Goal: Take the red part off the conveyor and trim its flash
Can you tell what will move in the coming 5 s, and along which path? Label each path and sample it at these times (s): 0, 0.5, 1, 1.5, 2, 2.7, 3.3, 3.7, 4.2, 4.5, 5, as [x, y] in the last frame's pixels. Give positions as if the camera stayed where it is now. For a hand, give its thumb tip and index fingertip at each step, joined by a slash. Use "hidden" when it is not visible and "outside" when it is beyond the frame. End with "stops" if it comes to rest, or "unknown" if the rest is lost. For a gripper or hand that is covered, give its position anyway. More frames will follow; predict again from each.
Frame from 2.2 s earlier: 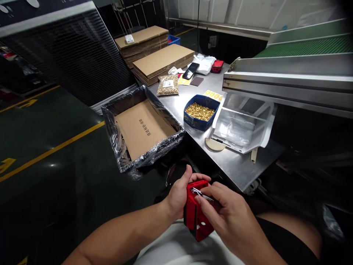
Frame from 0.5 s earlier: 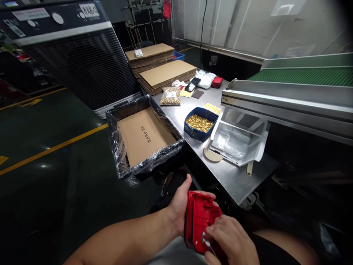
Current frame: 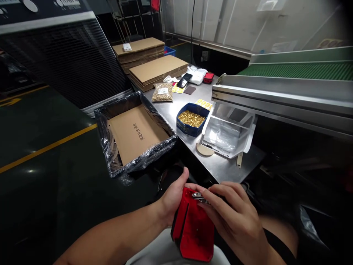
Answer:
red and black plastic housing: [194, 225] [193, 227] [195, 228] [196, 227] [211, 201] [214, 208] [214, 202] [218, 203] [226, 206] [224, 215] [219, 210]
metal nail clipper: [200, 197] [195, 195] [196, 196] [213, 195] [234, 187] [226, 184] [235, 185] [245, 186] [259, 188] [255, 197] [281, 209]
left hand: [185, 168]/[207, 192] [188, 169]/[204, 194] [189, 170]/[203, 196] [187, 171]/[210, 196] [194, 178]/[199, 174] [221, 230]/[215, 185] [220, 224]/[213, 195] [219, 214]/[210, 206] [223, 223]/[210, 208] [227, 215]/[217, 200] [228, 231]/[214, 178]
right hand: [210, 202]/[202, 190] [204, 201]/[195, 188] [206, 202]/[197, 190] [219, 205]/[215, 194] [238, 189]/[227, 190] [231, 180]/[224, 190] [240, 184]/[230, 185] [252, 189]/[238, 185] [269, 193]/[250, 188] [264, 200]/[245, 196] [286, 218]/[270, 200]

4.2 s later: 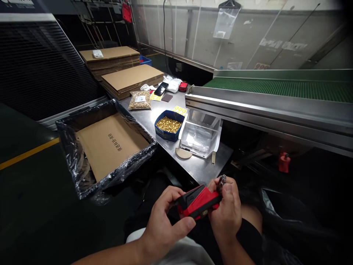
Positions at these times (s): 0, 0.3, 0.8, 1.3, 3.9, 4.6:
red and black plastic housing: [197, 203] [196, 212] [193, 208] [182, 195] [244, 183] [204, 186]
metal nail clipper: [222, 182] [219, 190] [236, 195] [213, 180] hidden hidden
left hand: [194, 219]/[185, 208] [198, 211]/[192, 199] [199, 226]/[188, 180] [188, 215]/[183, 174] [262, 214]/[220, 137] [211, 214]/[191, 160]
right hand: [229, 184]/[216, 183] [224, 191]/[212, 191] [237, 202]/[228, 190] [219, 189]/[218, 182] [262, 194]/[238, 171] [217, 201]/[216, 169]

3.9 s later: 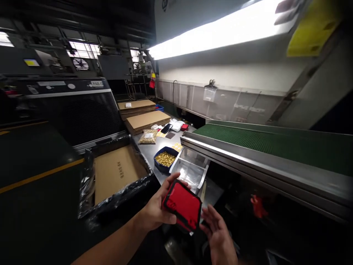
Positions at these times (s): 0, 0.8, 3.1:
red and black plastic housing: [182, 205] [170, 212] hidden
left hand: [178, 220]/[181, 174] [161, 227]/[166, 189] unknown
right hand: [221, 232]/[213, 210] [180, 230]/[188, 202] [173, 171]/[177, 173]

